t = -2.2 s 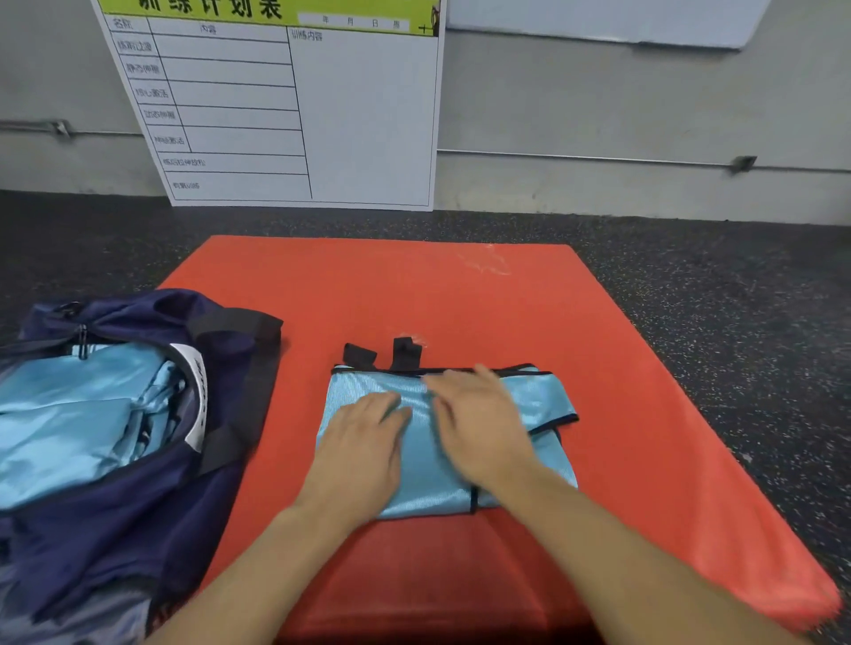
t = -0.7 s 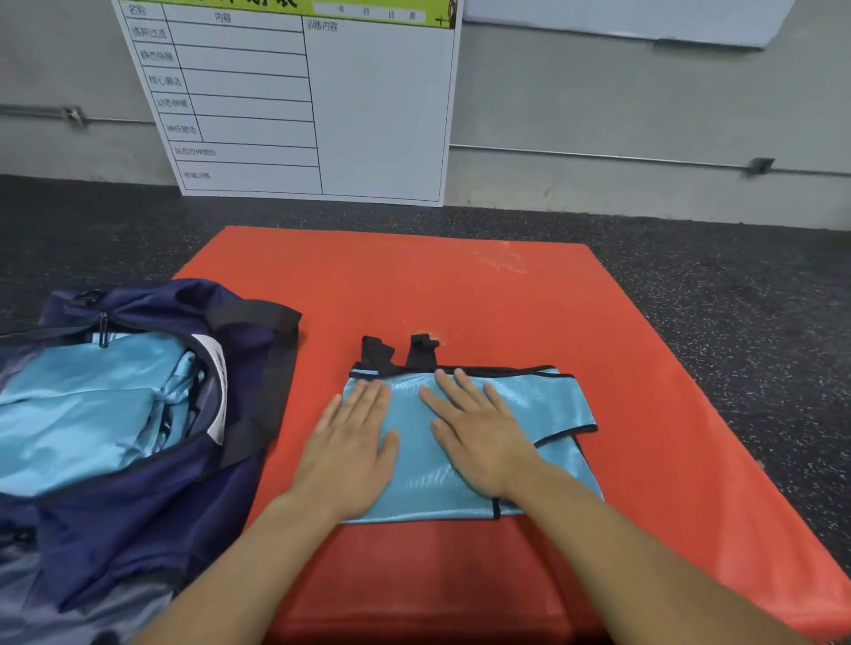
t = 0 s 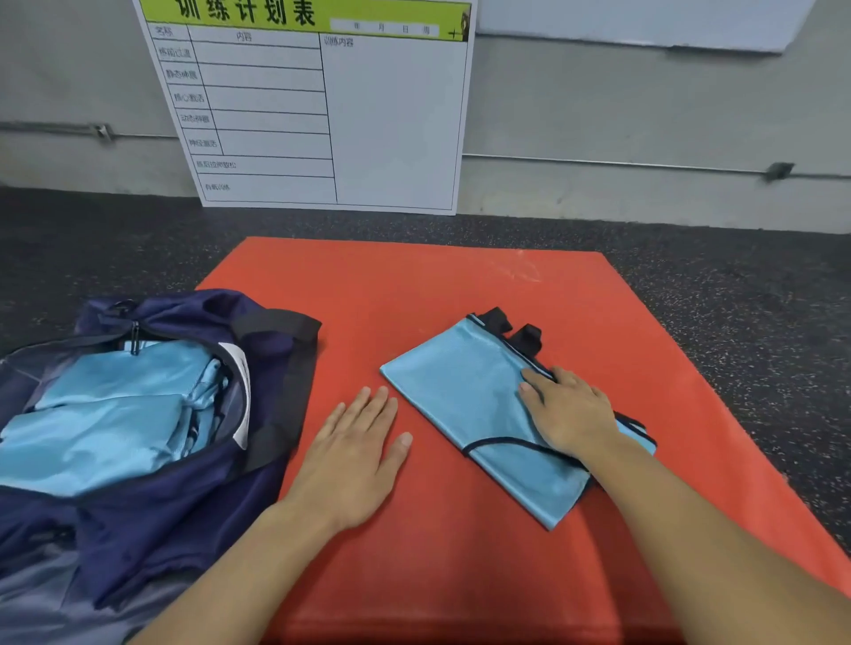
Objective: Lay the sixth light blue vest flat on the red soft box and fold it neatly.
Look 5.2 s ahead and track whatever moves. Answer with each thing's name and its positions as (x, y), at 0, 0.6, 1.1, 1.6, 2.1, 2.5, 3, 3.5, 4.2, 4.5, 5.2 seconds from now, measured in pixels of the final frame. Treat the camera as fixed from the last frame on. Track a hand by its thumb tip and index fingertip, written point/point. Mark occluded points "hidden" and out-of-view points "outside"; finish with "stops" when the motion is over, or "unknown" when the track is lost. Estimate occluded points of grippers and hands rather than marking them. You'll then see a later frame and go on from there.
light blue vest with black trim: (505, 415) (512, 474) (510, 480) (510, 480) (496, 469) (483, 444) (480, 441) (474, 484) (467, 465) (462, 463) (487, 463)
left hand: (403, 435)/(393, 388) (442, 518)/(448, 460) (438, 624)/(456, 540) (407, 612)/(430, 555) (412, 522)/(444, 538) (409, 445)/(429, 444) (415, 460)/(425, 434) (408, 508)/(412, 459) (416, 477)/(407, 427) (396, 482)/(389, 421) (362, 470)/(360, 411)
right hand: (526, 382)/(526, 369) (578, 489)/(554, 438) (658, 629)/(614, 559) (658, 600)/(619, 568) (575, 560)/(567, 564) (538, 453)/(527, 406) (533, 469)/(518, 422) (550, 504)/(516, 444) (474, 445)/(469, 392) (445, 440)/(460, 390) (371, 465)/(383, 403)

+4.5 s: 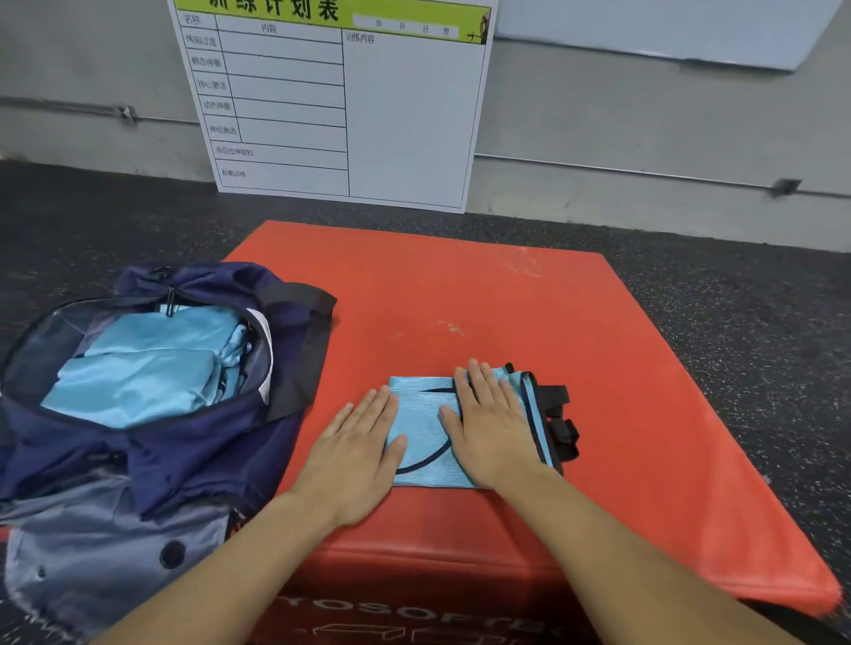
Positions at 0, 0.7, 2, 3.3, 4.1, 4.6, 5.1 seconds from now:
light blue vest with black trim: (459, 428) (480, 428) (506, 447) (510, 438) (496, 422) (492, 413) (429, 406)
left hand: (400, 435)/(395, 388) (372, 420)/(371, 374) (435, 540)/(441, 468) (477, 459)/(494, 466) (466, 417)/(481, 408) (452, 428)/(470, 395) (385, 432)/(399, 382)
right hand: (445, 405)/(461, 365) (379, 420)/(390, 371) (538, 535)/(484, 500) (568, 475)/(558, 468) (531, 433)/(515, 407) (538, 432)/(520, 394) (478, 438)/(469, 378)

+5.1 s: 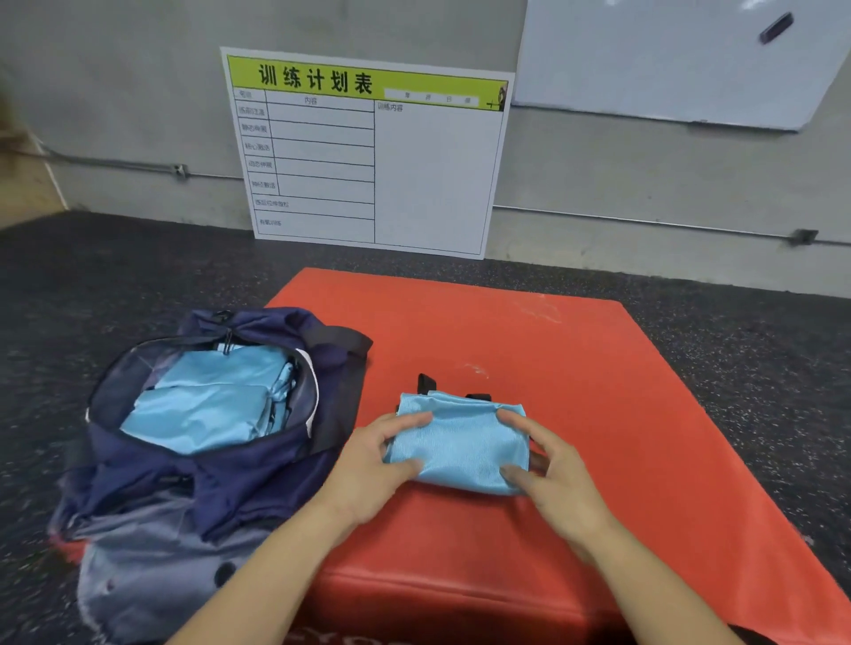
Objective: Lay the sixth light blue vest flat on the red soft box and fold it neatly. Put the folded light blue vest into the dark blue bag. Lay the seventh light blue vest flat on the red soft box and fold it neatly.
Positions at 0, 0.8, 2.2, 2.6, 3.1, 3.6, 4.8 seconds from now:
light blue vest with black trim: (460, 443) (211, 352) (228, 388) (216, 380) stops
left hand: (420, 467)/(434, 420) (182, 347)/(192, 346) (220, 363)/(222, 342) (226, 375)/(237, 348) (463, 420)/(454, 361) outside/(805, 556) outside
right hand: (506, 476)/(497, 418) (245, 355)/(241, 325) (247, 373)/(259, 342) (265, 395)/(277, 345) (494, 435)/(505, 368) outside outside

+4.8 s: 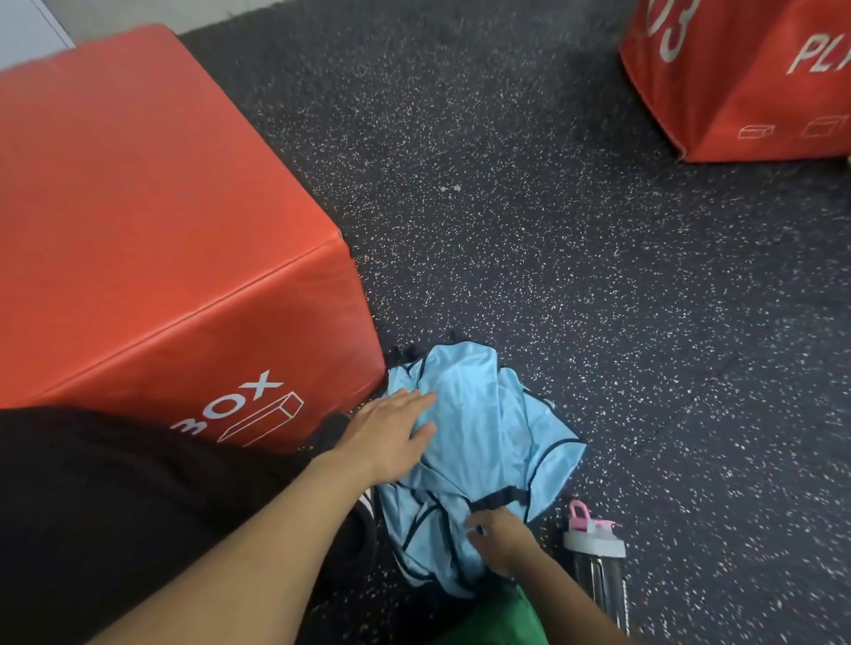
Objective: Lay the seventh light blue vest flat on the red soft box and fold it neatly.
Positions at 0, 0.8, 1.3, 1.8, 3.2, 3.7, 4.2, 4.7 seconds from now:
light blue vest with black trim: (472, 452) (386, 529) hidden hidden outside outside outside outside
left hand: (431, 420)/(433, 386) (369, 351)/(376, 300) outside unknown
right hand: (475, 534)/(469, 535) (456, 365)/(440, 351) unknown

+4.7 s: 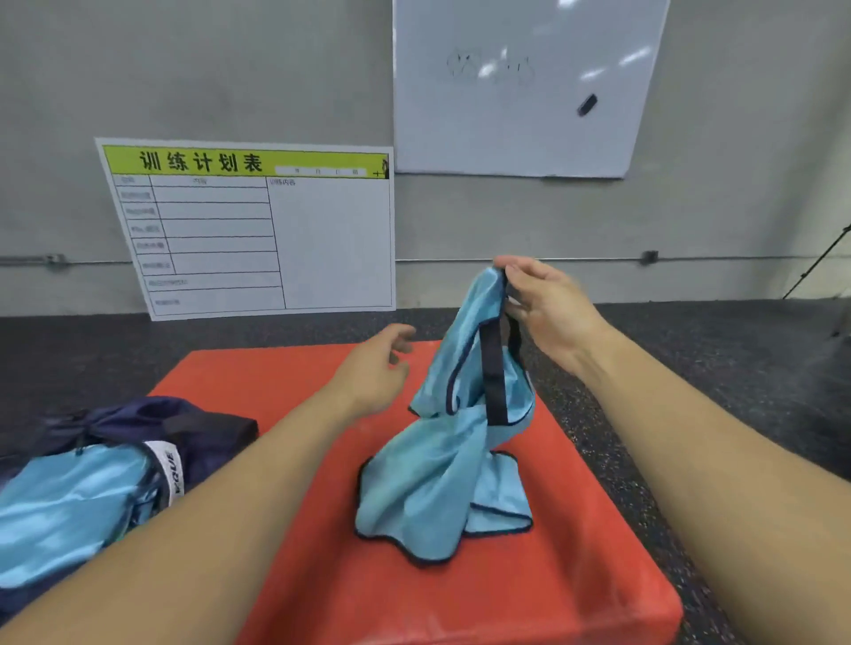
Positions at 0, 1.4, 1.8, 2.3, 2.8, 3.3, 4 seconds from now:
light blue vest with black trim: (452, 446) (403, 423) (339, 480) (394, 453) (387, 463) (386, 458) (395, 466)
left hand: (402, 363)/(412, 332) (279, 149)/(281, 155) (312, 196)/(338, 200) (312, 159)/(327, 184) (374, 179)/(387, 179) (355, 203)/(386, 176) (393, 245)/(385, 222)
right hand: (506, 273)/(491, 266) (493, 228)/(472, 220) (345, 198)/(348, 209) (428, 193)/(421, 185) (396, 190)/(393, 159) (412, 188)/(387, 174) (419, 181)/(398, 172)

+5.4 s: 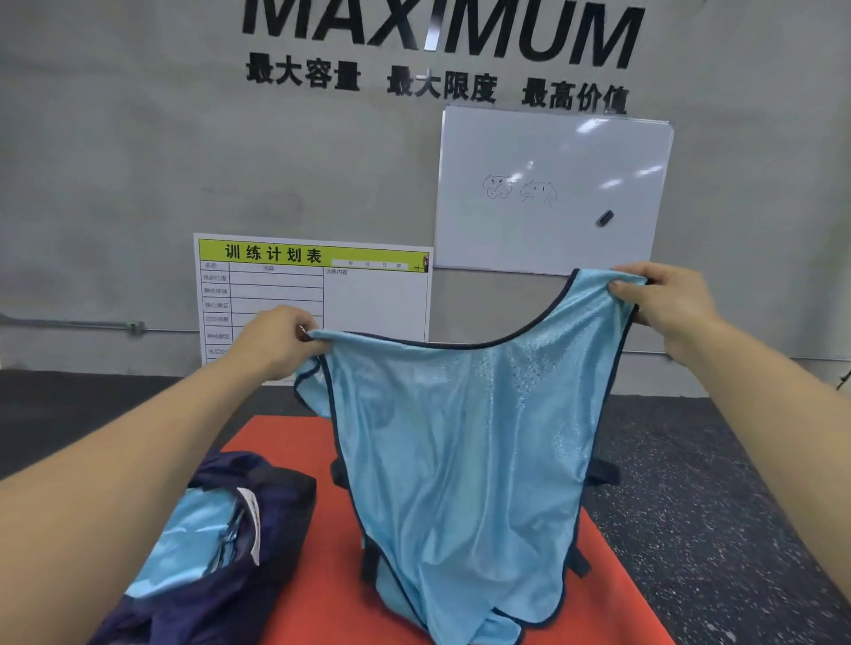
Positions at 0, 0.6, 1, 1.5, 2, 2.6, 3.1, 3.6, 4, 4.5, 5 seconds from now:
light blue vest with black trim: (465, 465) (477, 465) (473, 463) (473, 470) (468, 481) (467, 505) (461, 506) (459, 520) (449, 522) (441, 522) (436, 530)
left hand: (330, 343)/(313, 349) (337, 315)/(341, 317) (331, 339)/(333, 328) (340, 327)/(340, 311) (359, 330)/(360, 335) (347, 388)/(362, 371) (326, 382)/(321, 380) (329, 368)/(331, 381) (314, 361)/(325, 357) (329, 330)/(330, 347) (322, 337)/(316, 339)
right hand: (610, 285)/(609, 272) (609, 291)/(607, 274) (606, 295)/(605, 276) (597, 300)/(595, 284) (596, 310)/(594, 294) (588, 324)/(587, 301) (596, 327)/(598, 296) (588, 334)/(583, 319) (599, 340)/(589, 313) (596, 334)/(590, 314) (583, 362)/(581, 360)

